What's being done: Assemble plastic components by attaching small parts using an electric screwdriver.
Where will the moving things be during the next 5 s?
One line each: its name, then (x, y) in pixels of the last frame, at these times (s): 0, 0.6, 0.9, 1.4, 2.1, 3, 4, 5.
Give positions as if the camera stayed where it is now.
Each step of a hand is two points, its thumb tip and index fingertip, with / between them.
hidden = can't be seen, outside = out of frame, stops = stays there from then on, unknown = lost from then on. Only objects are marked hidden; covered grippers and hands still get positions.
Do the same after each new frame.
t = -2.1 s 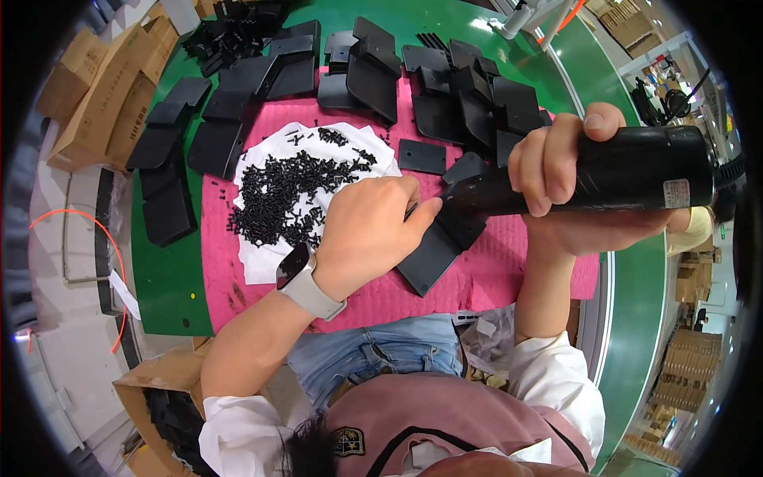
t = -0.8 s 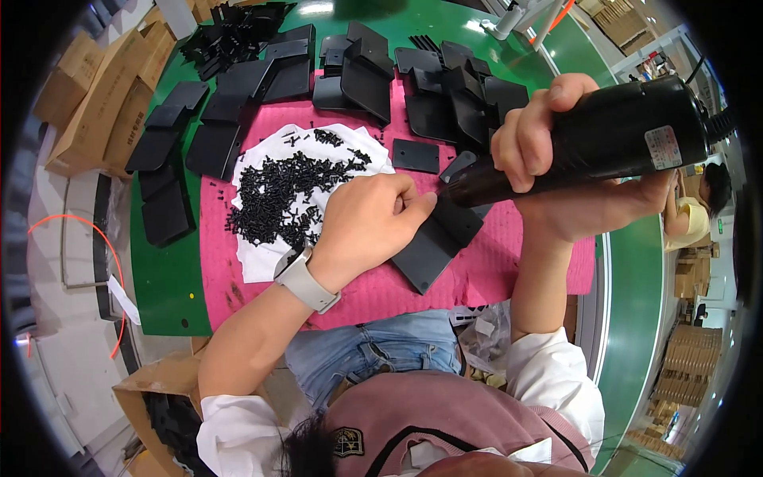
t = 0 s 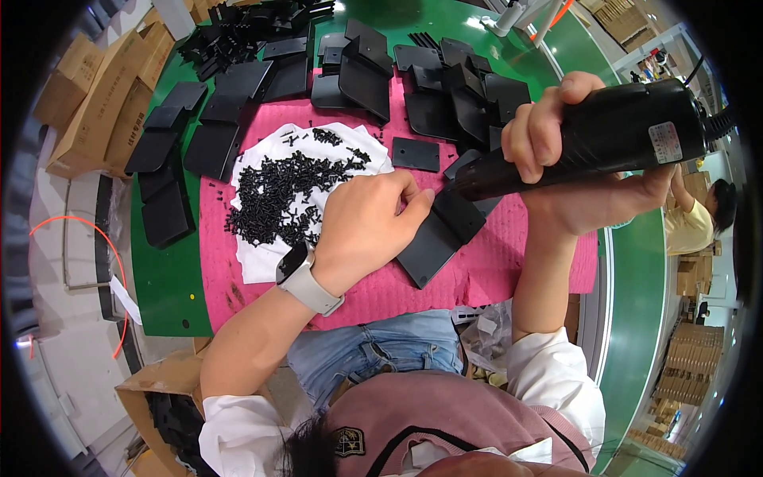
black electric screwdriver: (584, 141) (581, 135) (584, 131) (597, 153) (643, 182) (653, 181) (642, 180) (639, 179)
small black cover plate: hidden hidden hidden hidden (466, 214) (455, 218) (450, 218) (441, 221)
left hand: (428, 195)/(408, 210) (428, 196)/(409, 210) (427, 197)/(411, 202) (446, 211)/(440, 201) (453, 222)/(456, 180) (438, 230)/(462, 197) (431, 225)/(458, 199) (437, 233)/(439, 204)
right hand: (681, 167)/(571, 75) (680, 163)/(556, 81) (684, 156)/(551, 75) (697, 182)/(609, 90) (714, 217)/(685, 150) (708, 217)/(675, 140) (694, 198)/(677, 130) (694, 194)/(669, 133)

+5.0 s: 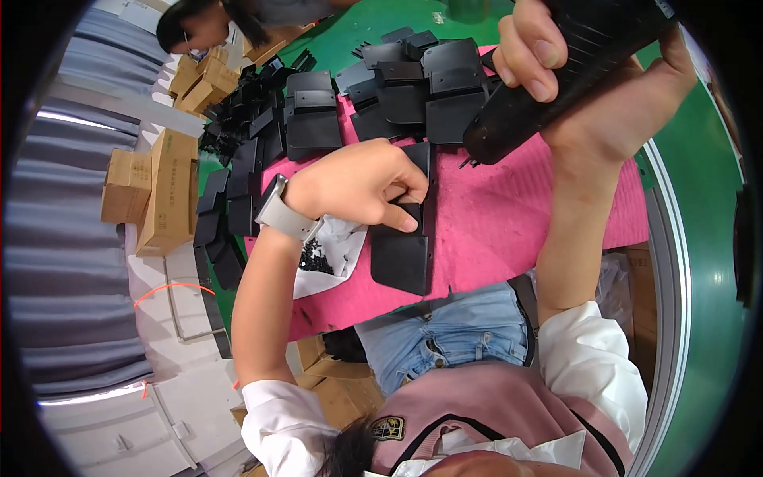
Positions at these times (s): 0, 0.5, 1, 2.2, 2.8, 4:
black electric screwdriver: (566, 66) (557, 68) (555, 69) (547, 59) (514, 57) (502, 66)
black plastic folding stand: (405, 221) (408, 213) (399, 207) (399, 207) (399, 207) (409, 199)
small black cover plate: (405, 217) (398, 215) (361, 206) (374, 196) (391, 196) (407, 194)
left hand: (405, 229)/(396, 203) (410, 205)/(375, 193) (370, 184)/(367, 200) (351, 188)/(348, 195) (378, 193)/(373, 187) (377, 193)/(372, 204)

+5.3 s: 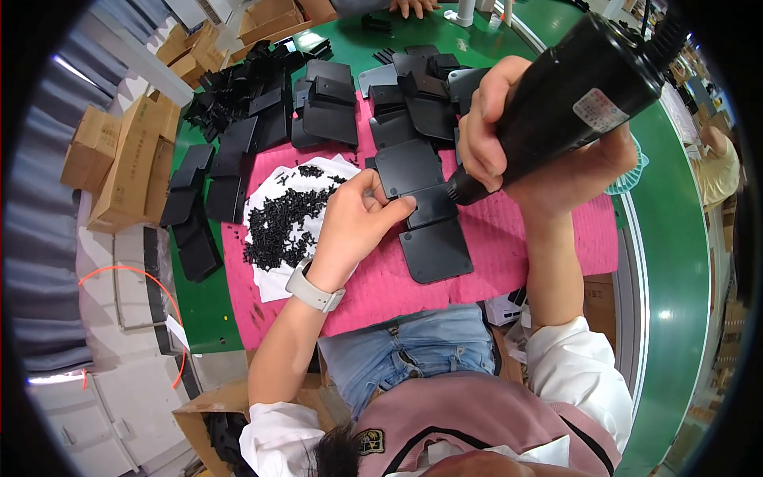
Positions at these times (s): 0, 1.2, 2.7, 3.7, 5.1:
black electric screwdriver: (554, 113) (546, 115) (567, 149) (526, 124) (568, 166)
black plastic folding stand: (426, 210) (426, 209) (423, 210) (425, 210) (444, 201)
left hand: (404, 202)/(380, 208) (403, 202)/(380, 207) (405, 206)/(415, 206) (397, 199)/(379, 180) (443, 198)/(414, 186)
right hand: (650, 115)/(495, 101) (624, 116)/(467, 117) (673, 165)/(590, 93) (640, 126)/(470, 86) (678, 188)/(607, 122)

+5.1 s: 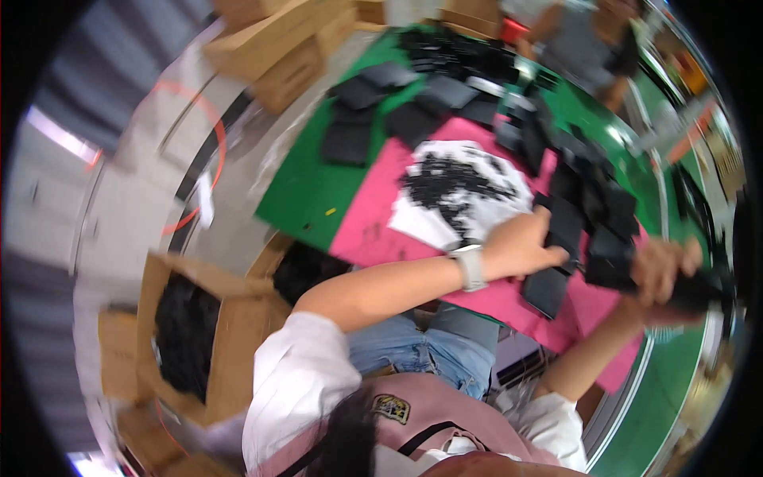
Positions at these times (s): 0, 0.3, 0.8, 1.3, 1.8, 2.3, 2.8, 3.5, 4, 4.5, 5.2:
black electric screwdriver: (656, 280) (664, 282) (632, 265) (640, 252) (660, 290) (656, 358) (653, 329) (655, 299) (645, 298) (660, 247) (636, 211)
black plastic folding stand: (554, 256) (450, 198) hidden hidden hidden hidden hidden hidden hidden hidden hidden
black plastic folding stand: (429, 110) (429, 110) (429, 110) (429, 110) (469, 114) (533, 265) (533, 265) (533, 265) (533, 265) (530, 265) (529, 271)
left hand: (560, 253)/(540, 231) (447, 223)/(422, 224) (216, 322)/(212, 324) (319, 129)/(309, 114) (458, 142)/(444, 111) (499, 210)/(507, 190) (465, 176)/(459, 173) (527, 243)/(530, 240) (525, 252)/(528, 246) (519, 231)/(522, 221) (525, 240)/(510, 231)
right hand: (700, 323)/(685, 270) (702, 302)/(697, 281) (677, 284)/(665, 245) (690, 269)/(644, 218) (695, 331)/(676, 277) (664, 385)/(651, 391) (675, 350)/(650, 352) (689, 349)/(688, 294) (679, 357)/(682, 292) (705, 277)/(652, 208) (682, 216)/(587, 190)

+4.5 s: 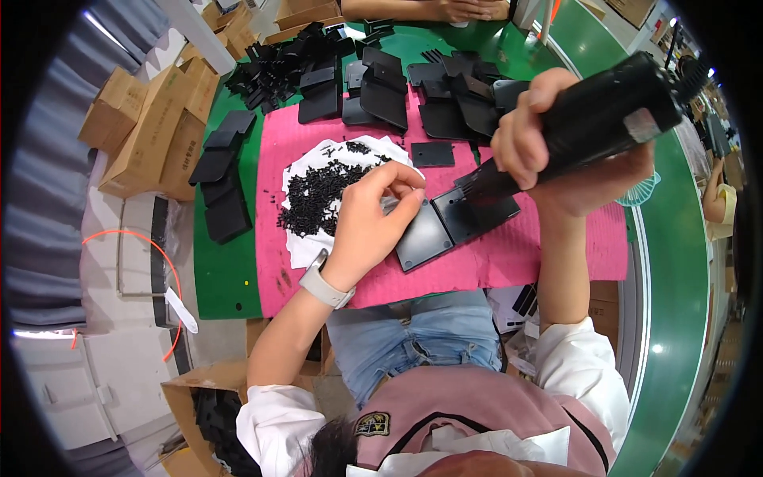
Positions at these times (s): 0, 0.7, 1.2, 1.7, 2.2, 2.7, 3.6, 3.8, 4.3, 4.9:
black electric screwdriver: (572, 129) (511, 106) (525, 122) (574, 140) (573, 150) (573, 161) (602, 159) (595, 160) (588, 178) (597, 145)
black plastic folding stand: (453, 219) (455, 225) (454, 225) (456, 223) (456, 223) (456, 223) (463, 213) (461, 214) (459, 215) (468, 215)
left hand: (419, 194)/(418, 183) (436, 197)/(415, 198) (437, 199)/(418, 198) (440, 202)/(442, 190) (436, 206)/(428, 180) (432, 195)/(429, 184) (468, 252)/(457, 201) (465, 247)/(457, 204) (462, 244)/(458, 207) (455, 247)/(450, 195)
right hand: (662, 132)/(533, 89) (578, 72)/(443, 119) (596, 108)/(445, 129) (680, 165)/(601, 72) (676, 178)/(593, 86) (679, 198)/(600, 102) (688, 211)/(552, 131) (671, 219)/(528, 153) (646, 260)/(525, 198) (618, 107)/(580, 93)

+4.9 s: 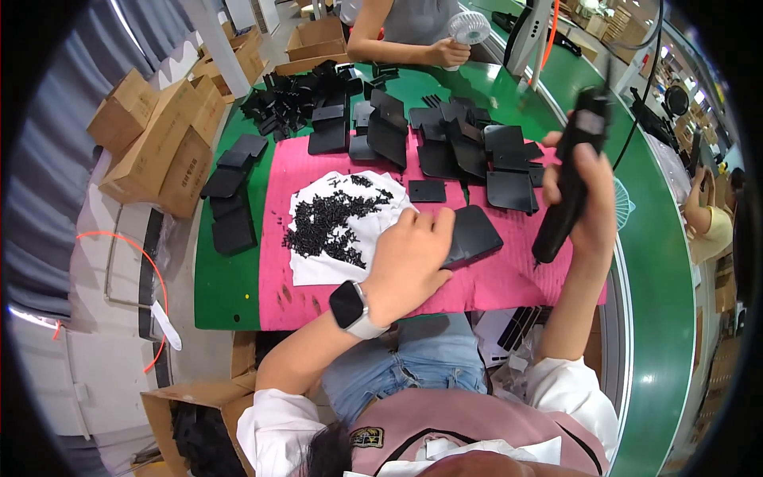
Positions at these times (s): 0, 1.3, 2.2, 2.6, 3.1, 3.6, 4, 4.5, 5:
black electric screwdriver: (572, 176) (528, 180) (528, 180) (528, 180) (532, 184) (591, 171) (559, 169) (558, 174) (548, 160)
black plastic folding stand: (459, 241) (172, 430) hidden hidden hidden hidden hidden hidden hidden
black plastic folding stand: (387, 128) (387, 128) (441, 200) (465, 243) stops
left hand: (446, 272)/(444, 223) (161, 433)/(167, 430) (332, 211)/(324, 202) (337, 196)/(332, 195) (363, 201)/(366, 199) (437, 217)/(445, 217) (432, 221)/(436, 216) (431, 221)/(436, 217) (436, 239)/(421, 210)
right hand: (588, 142)/(559, 132) (408, 190)/(394, 144) (472, 263)/(463, 210) (469, 278)/(488, 214) (522, 167)/(540, 153) (650, 163)/(596, 84) (612, 155)/(563, 107) (617, 163)/(571, 116) (551, 161)/(508, 126)

